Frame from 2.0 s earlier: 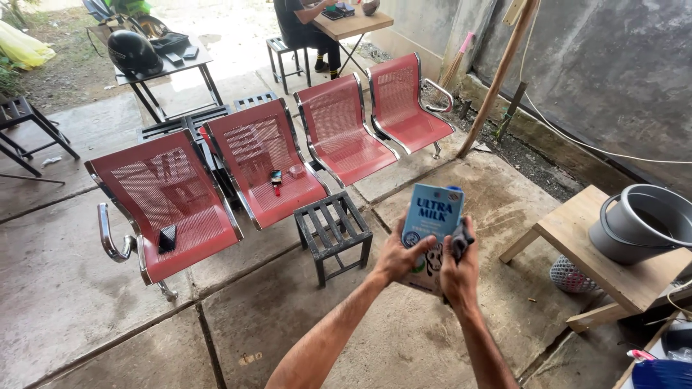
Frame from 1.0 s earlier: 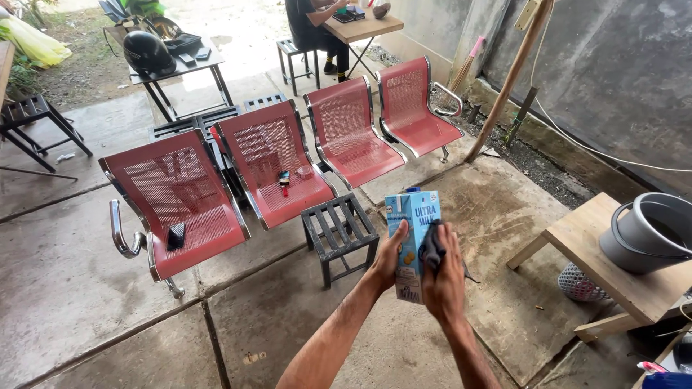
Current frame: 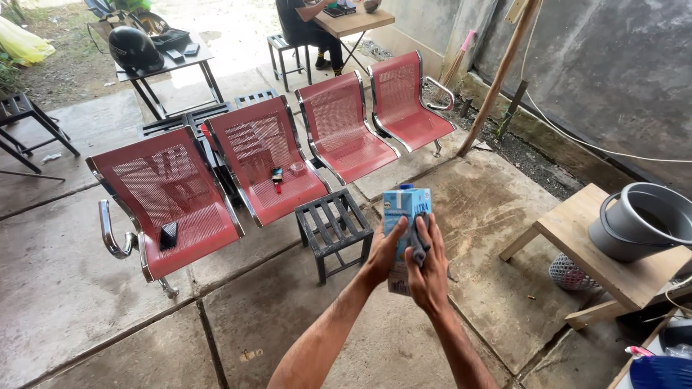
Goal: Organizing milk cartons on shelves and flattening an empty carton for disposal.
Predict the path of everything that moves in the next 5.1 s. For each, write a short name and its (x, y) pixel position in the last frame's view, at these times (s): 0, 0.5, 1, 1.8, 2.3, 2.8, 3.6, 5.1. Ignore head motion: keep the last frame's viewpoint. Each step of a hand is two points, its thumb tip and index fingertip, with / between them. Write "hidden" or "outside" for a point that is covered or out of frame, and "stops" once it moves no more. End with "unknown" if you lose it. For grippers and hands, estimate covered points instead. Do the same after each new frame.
light blue Ultra Milk carton: (404, 236) (435, 248) (495, 266) (504, 248) (457, 276) (458, 280) outside outside
dark grey and yellow cloth: (417, 242) (454, 237) (526, 245) (520, 275) (511, 252) (470, 292) outside outside
left hand: (416, 214)/(415, 222) (447, 221)/(441, 233) (507, 236)/(501, 249) (508, 221)/(507, 234) (466, 248)/(464, 263) (485, 259)/(483, 248) outside outside
right hand: (408, 249)/(418, 220) (443, 241)/(457, 213) (508, 241)/(532, 217) (503, 271)/(523, 248) (506, 242)/(538, 224) (455, 287)/(496, 270) outside outside

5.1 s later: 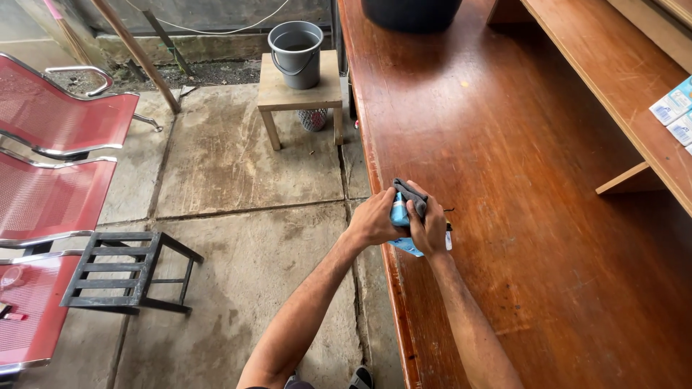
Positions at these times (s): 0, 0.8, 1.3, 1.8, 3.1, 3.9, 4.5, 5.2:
light blue Ultra Milk carton: (407, 224) (409, 221) (408, 225) (403, 223) (160, 215) (69, 194) (53, 210) (20, 216)
dark grey and yellow cloth: (412, 198) (413, 224) (439, 220) (426, 220) (176, 191) (45, 211) (74, 185) (25, 188)
left hand: (411, 233)/(394, 201) (395, 230)/(381, 204) (404, 235)/(386, 207) (407, 237)/(394, 204) (181, 218)/(146, 211) (92, 219)/(55, 209) (61, 220)/(18, 210) (38, 224)/outside
right hand: (409, 201)/(409, 182) (392, 237)/(396, 215) (433, 221)/(437, 212) (410, 219)/(411, 201) (172, 208)/(159, 188) (40, 236)/(10, 212) (65, 198)/(47, 176) (23, 205)/outside

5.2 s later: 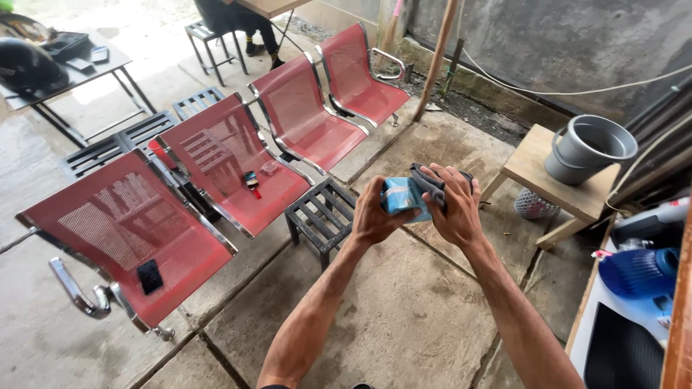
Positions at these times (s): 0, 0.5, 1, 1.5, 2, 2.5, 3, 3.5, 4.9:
light blue Ultra Milk carton: (411, 199) (439, 217) (530, 256) (683, 351) outside outside outside outside outside
dark grey and yellow cloth: (435, 186) (464, 206) (578, 258) (670, 358) outside outside outside outside outside
left hand: (415, 213)/(391, 186) (441, 211)/(420, 197) (513, 221)/(500, 231) (650, 290)/(618, 306) outside outside outside outside outside
right hand: (422, 195)/(423, 166) (435, 213)/(447, 188) (543, 266)/(565, 236) (631, 374)/(655, 335) outside outside outside outside outside

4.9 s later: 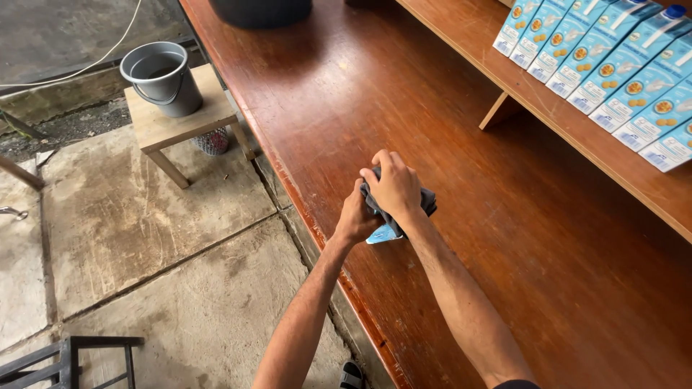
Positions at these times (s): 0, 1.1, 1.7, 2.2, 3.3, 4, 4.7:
light blue Ultra Milk carton: (385, 221) (390, 212) (384, 213) (336, 196) (284, 191) (455, 228) (688, 199)
dark grey and yellow cloth: (400, 202) (424, 234) (409, 246) stops
left hand: (392, 215)/(373, 190) (394, 219)/(375, 194) (389, 218)/(374, 189) (346, 214)/(335, 182) (303, 193)/(304, 157) (466, 258)/(463, 168) (623, 218)/(646, 181)
right hand: (363, 173)/(377, 166) (423, 192)/(426, 202) (392, 232)/(402, 194) (346, 211)/(362, 181) (315, 217)/(340, 188) (428, 252)/(487, 200) (622, 222)/outside

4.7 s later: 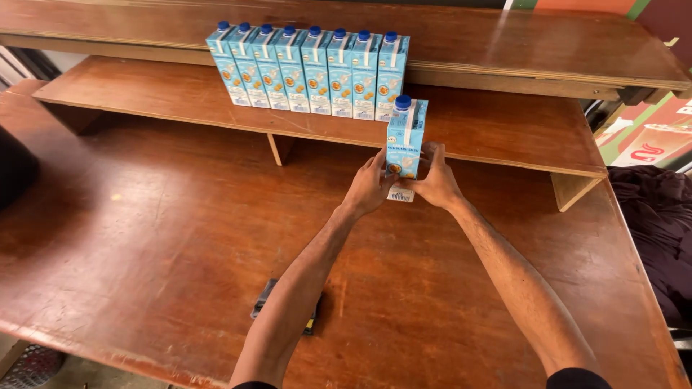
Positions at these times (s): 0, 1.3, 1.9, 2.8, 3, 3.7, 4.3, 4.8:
light blue Ultra Milk carton: (404, 149) (414, 82) (411, 75) (410, 76) stops
left hand: (395, 177)/(386, 144) (391, 130)/(392, 123) (392, 123)/(387, 123) (390, 128)/(389, 126) (389, 132)/(389, 126) (366, 102)/(363, 95) (326, 136)/(325, 122) (381, 261)/(385, 233)
right hand: (396, 181)/(423, 150) (401, 111)/(420, 100) (401, 111)/(420, 106) (399, 110)/(421, 105) (402, 113)/(424, 107) (391, 96)/(412, 74) (365, 146)/(372, 100) (449, 324)/(452, 260)

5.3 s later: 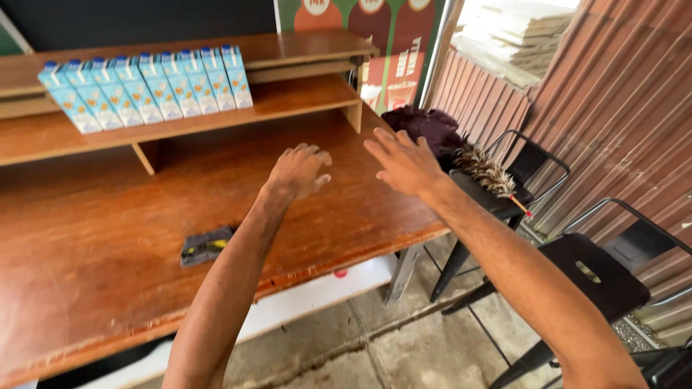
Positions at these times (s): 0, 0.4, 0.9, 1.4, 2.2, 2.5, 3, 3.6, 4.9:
left hand: (327, 178)/(325, 163) (342, 222)/(337, 202) (237, 291)/(227, 266) outside outside outside outside outside (268, 296)/(264, 288)
right hand: (383, 174)/(367, 142) (407, 215)/(390, 183) (322, 258)/(294, 228) (122, 347)/(62, 326) outside outside outside outside (286, 269)/(282, 253)

